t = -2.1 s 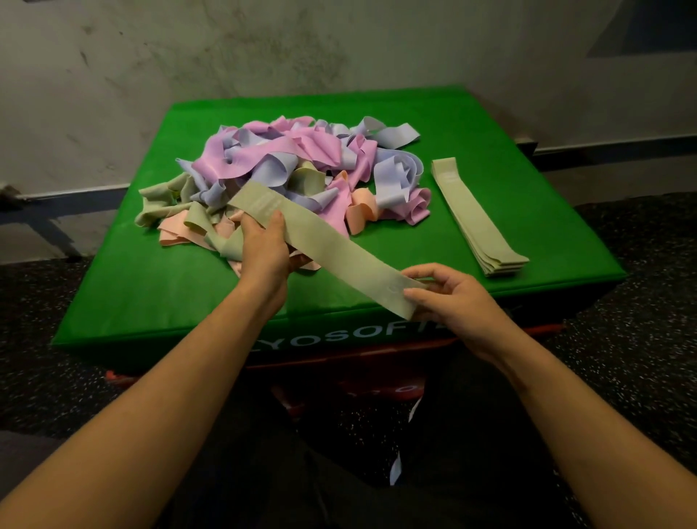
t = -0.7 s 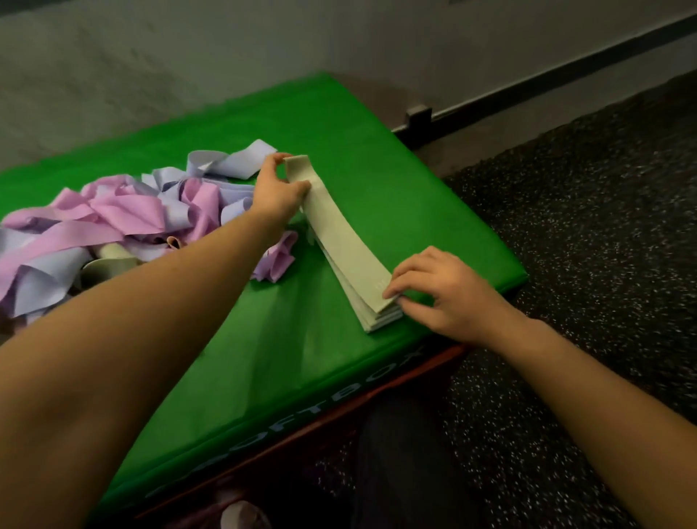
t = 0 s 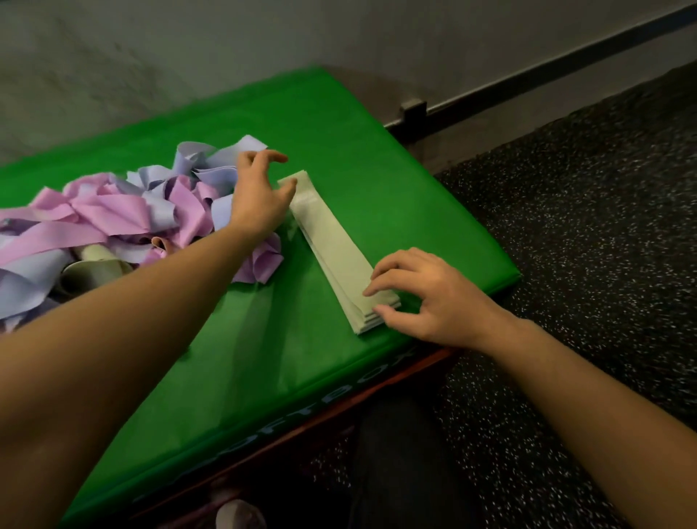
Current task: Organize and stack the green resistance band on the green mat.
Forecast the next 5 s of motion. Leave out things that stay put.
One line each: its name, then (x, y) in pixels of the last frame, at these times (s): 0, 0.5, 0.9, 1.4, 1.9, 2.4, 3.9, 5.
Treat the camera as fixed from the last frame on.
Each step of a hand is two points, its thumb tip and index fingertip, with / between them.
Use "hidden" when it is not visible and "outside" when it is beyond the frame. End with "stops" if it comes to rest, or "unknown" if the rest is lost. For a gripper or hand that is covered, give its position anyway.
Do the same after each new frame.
green resistance band: (94, 270) (94, 270) (94, 270) (94, 270) (41, 320) (14, 359) (117, 496) outside
left hand: (295, 179)/(284, 157) (141, 298)/(149, 281) (42, 411)/(45, 391) (54, 416)/(57, 380) (59, 419)/(17, 374) (81, 410)/outside (36, 483)/(114, 486) outside
right hand: (376, 306)/(367, 293) (270, 343)/(261, 332) (152, 397)/(132, 395) (82, 304)/(63, 282) (51, 356)/(65, 346) (52, 373)/(35, 381) outside/(126, 489) outside

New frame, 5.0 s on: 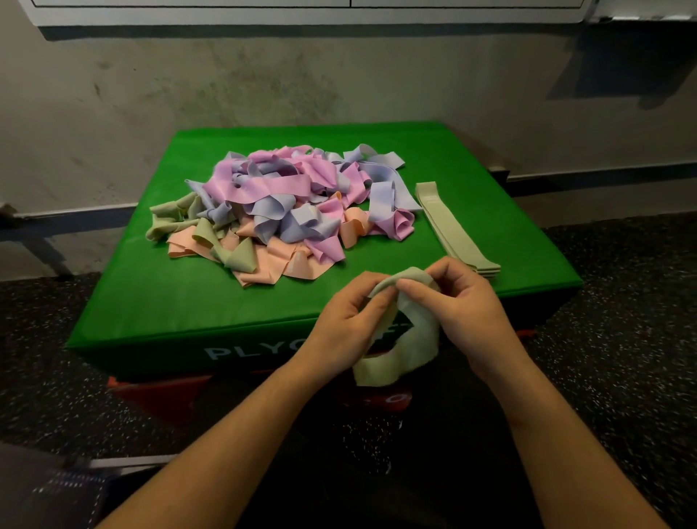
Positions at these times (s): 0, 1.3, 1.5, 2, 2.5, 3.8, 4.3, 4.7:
green resistance band: (412, 327) (388, 326) (390, 315) (364, 270) (374, 249) (461, 224) (453, 232) (452, 230)
left hand: (394, 287)/(408, 279) (397, 298)/(405, 281) (393, 284)/(402, 268) (335, 231)/(334, 211) (344, 218)/(335, 199) (432, 186)/(435, 178) (423, 190)/(424, 180) (424, 186)/(426, 174)
right hand: (400, 285)/(411, 288) (407, 256)/(408, 258) (407, 251)/(403, 250) (396, 305)/(392, 305) (430, 295)/(430, 284) (501, 260)/(492, 256) (486, 276)/(480, 268) (483, 275)/(476, 261)

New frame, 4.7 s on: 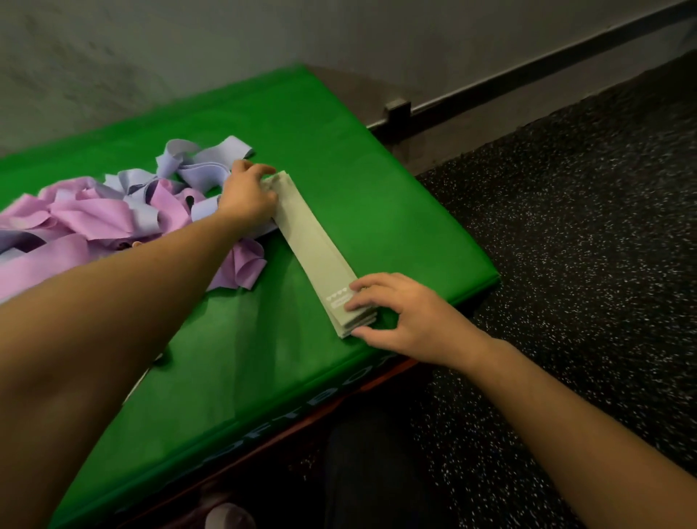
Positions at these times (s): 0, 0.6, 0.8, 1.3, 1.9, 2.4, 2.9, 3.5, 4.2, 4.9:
green resistance band: outside outside outside outside outside outside outside (18, 487) (89, 528) outside
left hand: (269, 186)/(271, 165) (145, 291)/(154, 267) (36, 395)/(59, 362) outside outside outside outside (18, 491)/(10, 473) outside outside
right hand: (355, 330)/(345, 305) (254, 372)/(244, 352) (167, 413)/(159, 395) outside outside/(14, 435) (21, 400)/outside outside outside/(41, 426) (181, 445)/(162, 430) outside

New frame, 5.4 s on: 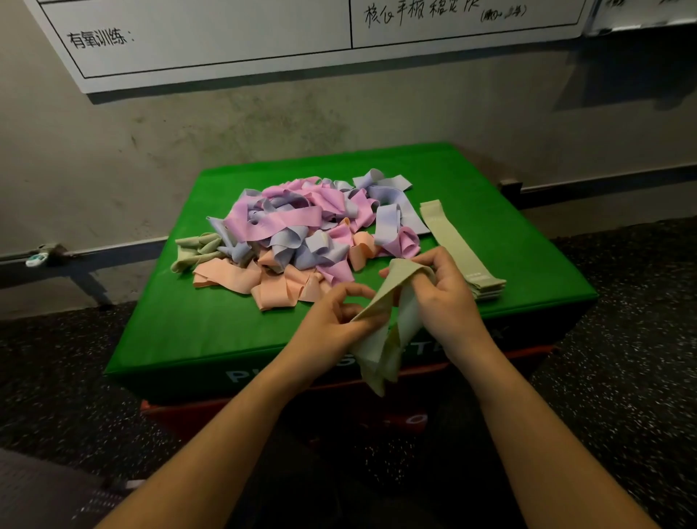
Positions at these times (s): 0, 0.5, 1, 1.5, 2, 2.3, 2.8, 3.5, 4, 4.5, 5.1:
green resistance band: (390, 319) (390, 329) (355, 325) (382, 320) (388, 320) (378, 317) (398, 321) (391, 290) (410, 297) (396, 284) (392, 275)
left hand: (386, 320)/(379, 299) (352, 296)/(353, 300) (353, 291)/(355, 290) (358, 297)/(344, 270) (357, 289)/(362, 286) (362, 287)/(369, 283) (396, 304)/(408, 301) (359, 255)/(371, 255) (386, 269)/(386, 259) (377, 265)/(382, 262) (363, 251)/(365, 246)
right hand: (399, 264)/(402, 266) (420, 290)/(411, 298) (350, 326)/(355, 283) (379, 290)/(367, 289) (398, 293)/(395, 294) (391, 292)/(392, 283) (394, 268)/(399, 265) (409, 314)/(412, 302) (415, 313)/(437, 312) (424, 315)/(430, 307) (435, 309)/(442, 297)

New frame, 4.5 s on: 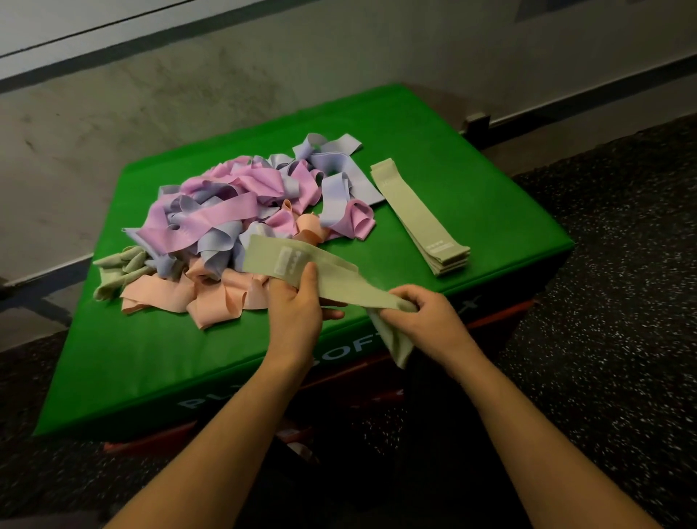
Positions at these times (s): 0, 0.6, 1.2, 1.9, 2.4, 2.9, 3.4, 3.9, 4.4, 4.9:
green resistance band: (338, 281) (331, 271) (336, 273) (339, 270) (330, 274) (324, 271) (368, 207) (411, 198) (416, 214) (405, 210)
left hand: (310, 264)/(317, 258) (292, 249)/(296, 241) (294, 260)/(296, 252) (298, 257)/(300, 248) (274, 259)/(274, 249) (276, 237)/(280, 232) (334, 177)/(326, 166) (378, 174)/(366, 159) (387, 180)/(369, 158) (333, 211)/(335, 206)
right hand: (374, 311)/(381, 301) (387, 303)/(389, 291) (401, 278)/(398, 272) (410, 272)/(429, 277) (403, 276)/(416, 266) (387, 289)/(390, 305) (428, 257)/(420, 243) (457, 231)/(446, 223) (453, 252)/(443, 248) (396, 247)/(391, 250)

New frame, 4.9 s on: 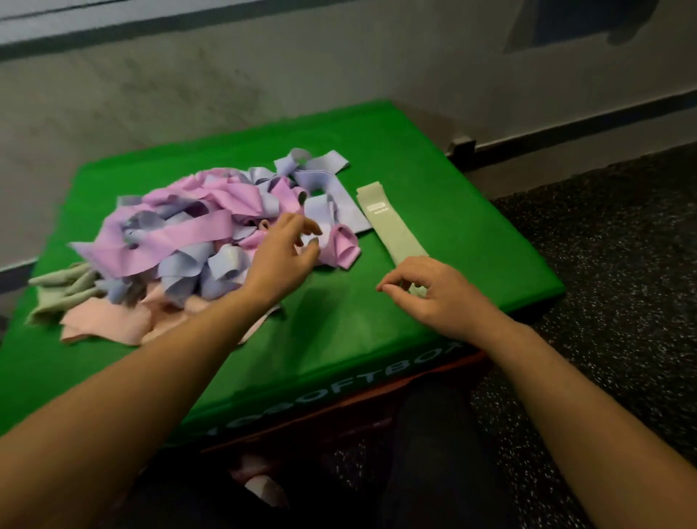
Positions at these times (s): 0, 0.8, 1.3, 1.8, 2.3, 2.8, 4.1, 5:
green resistance band: (63, 291) (63, 291) (52, 290) (32, 303) (129, 275) (226, 331) (269, 445) (282, 420)
left hand: (317, 239)/(319, 235) (78, 346)/(80, 335) (39, 352)/(28, 342) (44, 337)/(6, 332) (81, 340)/(81, 318) (190, 348)/(197, 325) (203, 412)/(217, 432) (147, 389)/(143, 409)
right hand: (385, 289)/(379, 290) (146, 323)/(122, 320) (49, 315)/(35, 299) (27, 302)/(17, 305) (93, 245)/(80, 258) (190, 311)/(164, 317) (278, 500)/(279, 471) (330, 410)/(313, 401)

